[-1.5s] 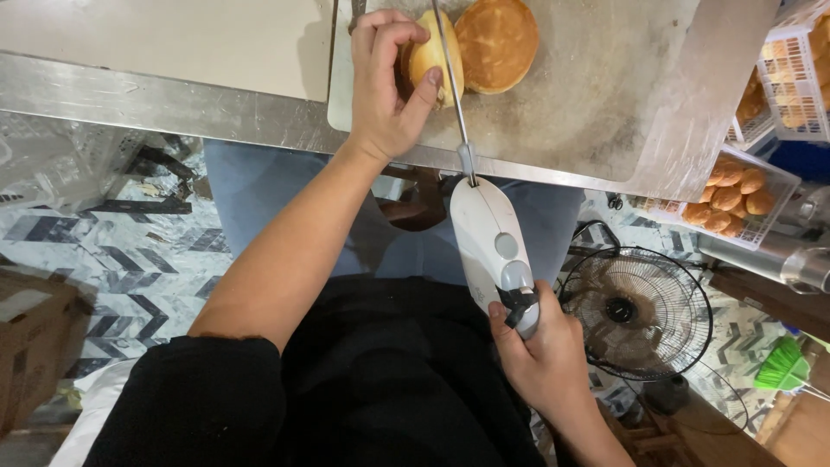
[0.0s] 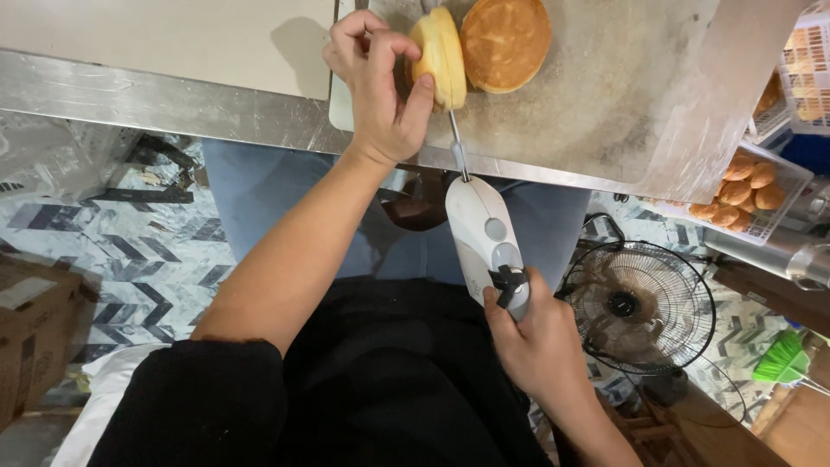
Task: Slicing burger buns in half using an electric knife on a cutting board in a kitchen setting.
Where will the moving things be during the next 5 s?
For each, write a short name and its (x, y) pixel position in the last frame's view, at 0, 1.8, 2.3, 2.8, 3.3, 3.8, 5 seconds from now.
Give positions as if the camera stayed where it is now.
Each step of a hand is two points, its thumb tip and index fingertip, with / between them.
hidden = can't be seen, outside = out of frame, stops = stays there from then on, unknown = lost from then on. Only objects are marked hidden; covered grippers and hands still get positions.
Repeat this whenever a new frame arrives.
white electric knife: (477, 221) hidden hidden hidden (606, 236) (607, 244) (501, 211)
burger bun: hidden hidden hidden outside (507, 29) (511, 50) outside
burger bun: hidden hidden hidden outside (499, 98) hidden (416, 21)

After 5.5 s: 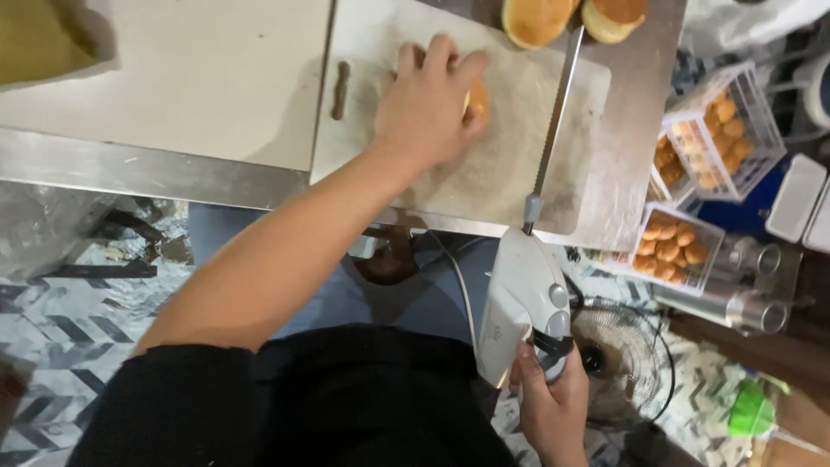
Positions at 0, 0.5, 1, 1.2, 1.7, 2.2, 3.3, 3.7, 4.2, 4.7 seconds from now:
white electric knife: (525, 272) (531, 282) (479, 279) (469, 278) (463, 274) (467, 271) (457, 270) (446, 267) (459, 267) (454, 269)
burger bun: (473, 104) (470, 119) (405, 112) (408, 116) (416, 119) (415, 119) (416, 124) (416, 124) (419, 113) (432, 104)
burger bun: (382, 121) (377, 124) (372, 127) (371, 128) (378, 132) (377, 133) (381, 141) (379, 141) (370, 133) (385, 132)
left hand: (463, 115)/(480, 63) (460, 139)/(483, 82) (399, 130)/(388, 99) (400, 136)/(382, 100) (406, 142)/(392, 107) (407, 145)/(392, 109) (409, 151)/(395, 118) (406, 154)/(395, 119) (371, 141)/(369, 93) (389, 145)/(379, 113)
right hand: (524, 351)/(525, 342) (528, 360)/(530, 344) (493, 364)/(505, 344) (487, 360)/(499, 349) (478, 352)/(495, 349) (481, 351)/(497, 347) (470, 342)/(485, 335) (459, 332)/(474, 328) (472, 343)/(482, 331) (470, 348)/(481, 347)

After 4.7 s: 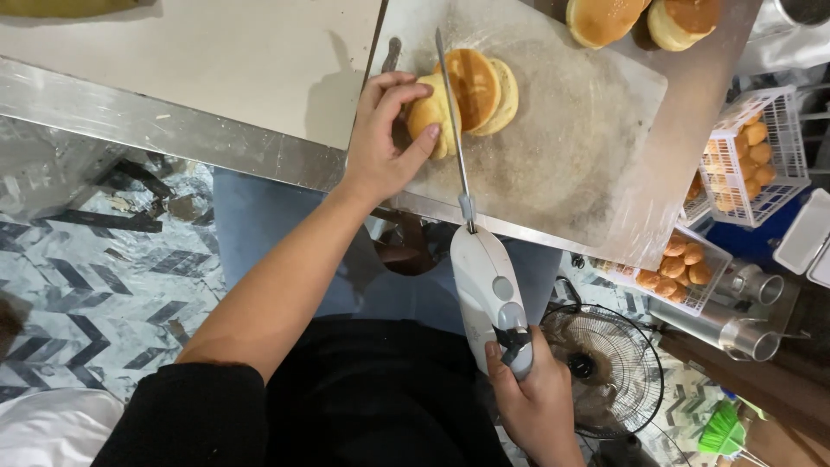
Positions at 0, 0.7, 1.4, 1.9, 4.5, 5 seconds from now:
white electric knife: (482, 267) (483, 267) (478, 267) (474, 260) hidden (590, 222)
burger bun: (433, 117) (437, 118) (440, 121) (438, 120) outside outside
burger bun: hidden hidden hidden hidden outside (496, 187)
left hand: (435, 131)/(430, 95) (438, 136)/(429, 103) (438, 138)/(432, 107) (434, 133)/(429, 104) outside (497, 197)/(507, 143)
right hand: (491, 350)/(501, 350) (491, 349)/(505, 341) (488, 339)/(502, 335) (482, 328)/(493, 320) unknown

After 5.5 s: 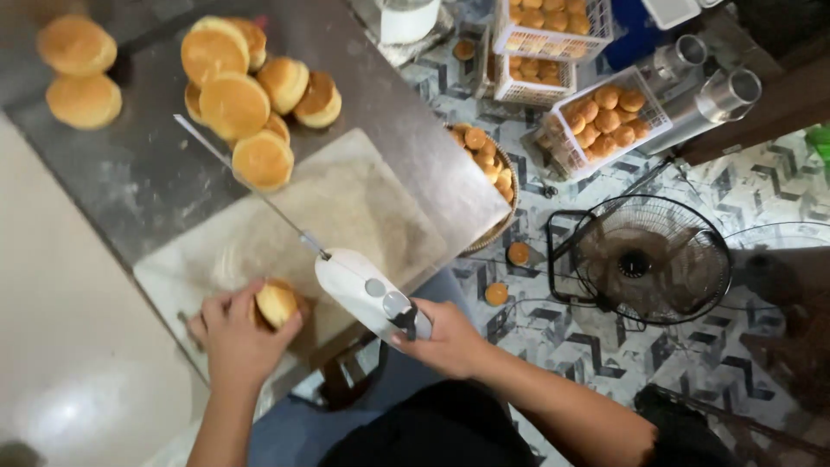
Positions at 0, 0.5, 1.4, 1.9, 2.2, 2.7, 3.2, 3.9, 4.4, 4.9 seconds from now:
white electric knife: (353, 279) (379, 325) (348, 340) (351, 340) (351, 337) (343, 342) stops
burger bun: (279, 305) (252, 284) (242, 282) (240, 282) (241, 281) (244, 283) (248, 278) (247, 262) stops
left hand: (304, 317)/(259, 289) (284, 293)/(229, 273) (260, 285)/(226, 274) (261, 286)/(230, 274) (263, 286)/(233, 275) (265, 289)/(237, 277) (257, 300)/(233, 273) (250, 301)/(222, 292) stops
right hand: (398, 342)/(400, 330) (438, 393)/(443, 382) (412, 385)/(421, 365) (415, 384)/(422, 366) (414, 380)/(423, 367) (399, 379)/(417, 373) (400, 372)/(412, 372) (413, 389)/(422, 378) (416, 388)/(425, 378) (407, 388)/(418, 375)

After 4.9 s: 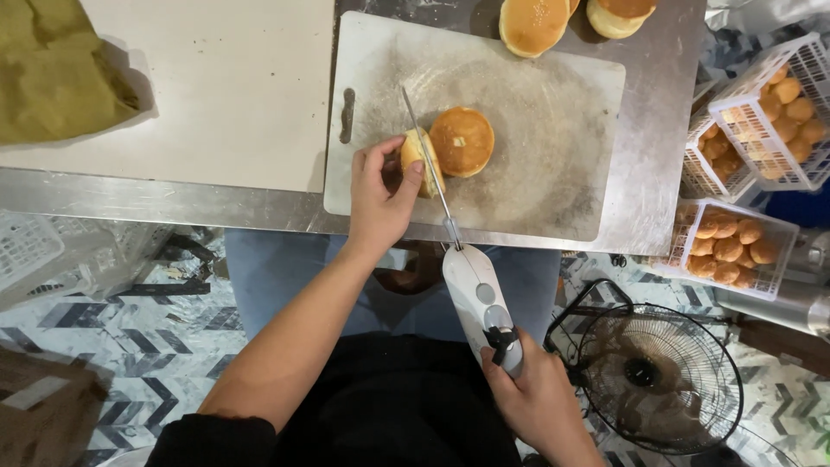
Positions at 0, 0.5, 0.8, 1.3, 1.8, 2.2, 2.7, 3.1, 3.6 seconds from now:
white electric knife: (472, 280) (471, 279) (471, 273) (514, 292) (510, 203) (442, 92) (369, 89) (375, 100) (375, 100)
burger bun: (462, 141) (462, 141) (462, 141) (488, 155) (413, 145) (295, 252) (292, 265) (357, 259) (599, 329)
burger bun: (420, 162) (424, 164) (429, 165) (451, 179) (388, 188) (276, 302) (270, 322) (354, 316) (569, 353)
left hand: (420, 169)/(403, 141) (423, 172)/(407, 146) (424, 175)/(408, 150) (473, 191)/(459, 117) (419, 187)/(400, 113) (263, 247)/(303, 232) (240, 270)/(300, 235) (327, 277)/(341, 239) (555, 356)/(555, 306)
right hand: (488, 358)/(497, 353) (484, 349)/(494, 350) (485, 341)/(498, 347) (518, 387)/(517, 374) (519, 293)/(533, 287) (435, 166)/(460, 156) (347, 178)/(358, 157) (434, 329)/(424, 270) (612, 339)/(591, 301)

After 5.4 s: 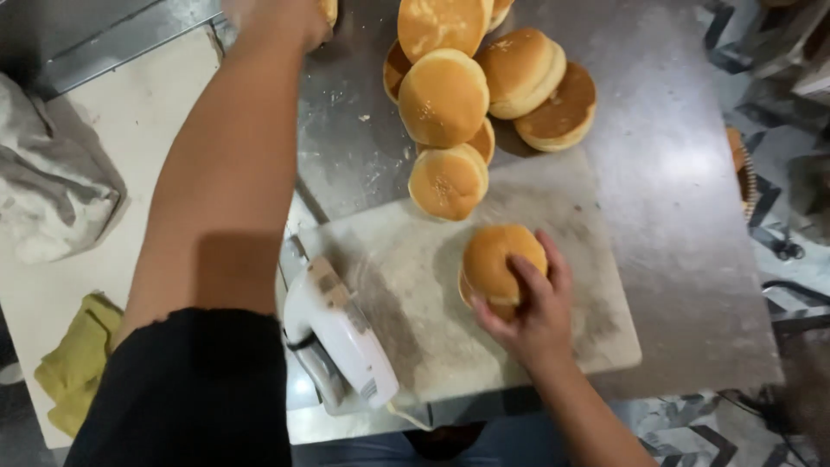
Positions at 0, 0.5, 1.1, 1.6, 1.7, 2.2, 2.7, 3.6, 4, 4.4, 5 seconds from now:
white electric knife: (327, 311) (327, 311) (311, 269) (346, 356) (411, 407) (518, 449) (493, 457) (495, 459) (491, 464) (479, 464) (470, 464)
burger bun: (503, 259) (475, 257) (185, 329) (185, 329) (185, 329) (185, 329) (185, 329) hidden hidden hidden hidden
burger bun: (485, 293) (440, 297) (239, 413) stops
pair of burger buns: hidden (231, 397) (219, 442) (230, 443) (278, 422) (361, 345) (356, 343) (351, 354) (354, 356) (357, 351) (364, 346)
right hand: (473, 302)/(518, 261) (498, 214)/(529, 192) (330, 370)/(305, 311) (377, 438)/(390, 409) outside outside outside outside outside outside outside

